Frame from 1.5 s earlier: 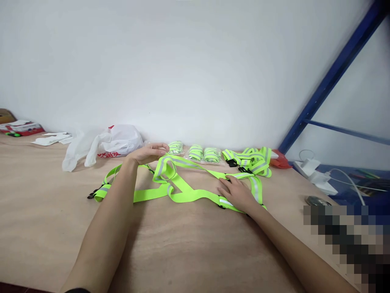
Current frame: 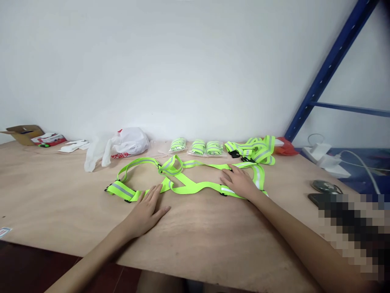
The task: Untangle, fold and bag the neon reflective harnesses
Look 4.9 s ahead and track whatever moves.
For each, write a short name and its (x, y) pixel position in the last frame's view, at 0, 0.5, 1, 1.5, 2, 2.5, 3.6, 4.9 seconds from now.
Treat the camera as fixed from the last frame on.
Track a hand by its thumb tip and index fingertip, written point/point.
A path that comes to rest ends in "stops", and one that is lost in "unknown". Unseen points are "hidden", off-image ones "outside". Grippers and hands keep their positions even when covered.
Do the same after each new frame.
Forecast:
neon reflective harness: (183, 178) (180, 195) (178, 197) (186, 191) (186, 191) (185, 191) (185, 191) (182, 192)
left hand: (168, 207)/(164, 185) (137, 244)/(147, 220) (127, 233)/(137, 218) (139, 231)/(145, 209) (148, 209)/(146, 205) (143, 213)/(141, 215) (138, 227)/(145, 221) (131, 220)/(135, 222)
right hand: (222, 177)/(223, 172) (225, 184)/(223, 173) (196, 211)/(189, 197) (201, 216)/(196, 189) (199, 216)/(196, 190) unknown

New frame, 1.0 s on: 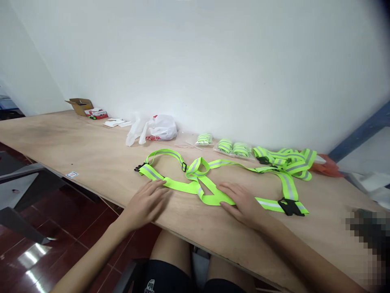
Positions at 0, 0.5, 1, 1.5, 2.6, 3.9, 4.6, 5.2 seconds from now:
left hand: (164, 198)/(171, 190) (171, 201)/(175, 186) (179, 187)/(176, 183) (175, 188)/(173, 189) (171, 198)/(176, 195) (168, 190)/(168, 193) (161, 188)/(164, 186) (154, 203)/(162, 186)

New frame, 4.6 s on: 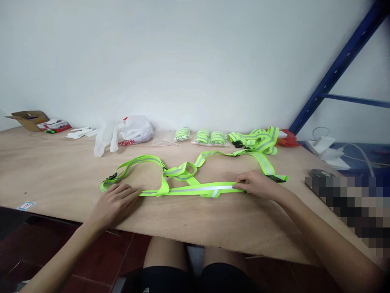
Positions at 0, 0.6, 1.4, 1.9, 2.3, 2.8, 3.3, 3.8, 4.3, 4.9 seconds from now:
neon reflective harness: (190, 178) (189, 182) (184, 185) (181, 184) (184, 190) (182, 189) (183, 186) (182, 188) stops
left hand: (137, 196)/(142, 193) (133, 214)/(139, 193) (129, 217)/(137, 197) stops
right hand: (232, 184)/(239, 191) (266, 186)/(262, 187) (283, 207)/(280, 189) (279, 203)/(263, 186) (281, 206)/(264, 190) (287, 198)/(275, 195) (291, 182)/(287, 183) (293, 180)/(283, 179) (283, 200)/(279, 203) (272, 220)/(281, 209)

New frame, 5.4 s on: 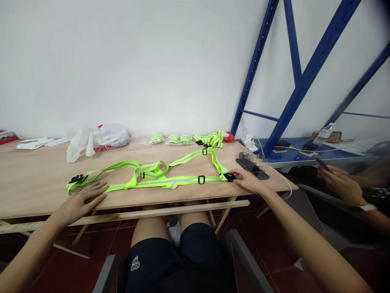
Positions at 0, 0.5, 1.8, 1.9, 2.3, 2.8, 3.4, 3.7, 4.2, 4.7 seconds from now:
left hand: (104, 197)/(110, 187) (100, 193)/(106, 186) (155, 197)/(158, 183) (156, 198)/(159, 185) (160, 188)/(162, 189) (166, 186)/(163, 189) (164, 189)/(163, 191) (164, 190)/(164, 190) (164, 189)/(165, 191) (165, 189)/(166, 186)
right hand: (234, 180)/(227, 174) (238, 176)/(229, 171) (223, 181)/(218, 174) (217, 183)/(211, 176) (206, 187)/(201, 181) (215, 176)/(209, 170) (223, 172)/(220, 170) (227, 171)/(227, 173) (232, 182)/(231, 180) (228, 174)/(232, 176)

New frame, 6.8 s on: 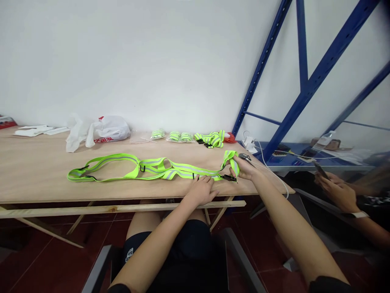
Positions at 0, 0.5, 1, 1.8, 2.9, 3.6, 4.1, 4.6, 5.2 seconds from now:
neon reflective harness: (158, 170) (160, 170) (179, 171) (180, 168) (183, 166) (155, 157) (152, 154) (159, 145) (159, 159)
left hand: (219, 191)/(215, 182) (219, 190)/(215, 176) (218, 189)/(214, 177) (215, 187)/(210, 172) (178, 166)/(179, 168) (152, 128)/(149, 132) (138, 104)/(133, 116) (137, 109)/(131, 119) (146, 122)/(141, 114)
right hand: (231, 153)/(229, 160) (242, 149)/(234, 158) (275, 137)/(269, 139) (243, 112)/(237, 109) (228, 117)/(228, 119) (233, 119)/(235, 123) (241, 133)/(231, 124) (244, 116)/(244, 121) (238, 136)/(239, 134)

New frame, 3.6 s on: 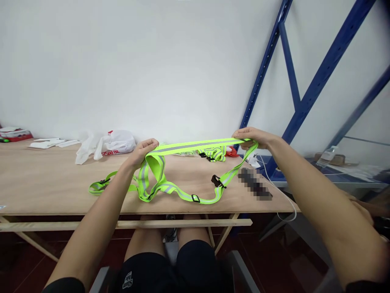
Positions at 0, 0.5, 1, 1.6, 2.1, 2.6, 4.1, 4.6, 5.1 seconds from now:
neon reflective harness: (161, 171) (158, 168) (165, 160) (164, 173) (169, 169) (167, 174) (170, 184) stops
left hand: (160, 144)/(156, 147) (148, 123)/(143, 133) (147, 127)/(141, 135) (155, 139)/(150, 131) (169, 147)/(167, 140) (170, 148)/(166, 146) (168, 216)/(164, 198) (161, 207)/(155, 195) (137, 191)/(139, 183)
right hand: (234, 136)/(236, 140) (242, 149)/(232, 140) (243, 133)/(244, 138) (239, 151)/(240, 149) (229, 154)/(230, 155) (222, 168)/(221, 158) (220, 193)/(219, 181) (191, 207)/(190, 195) (195, 205)/(193, 195)

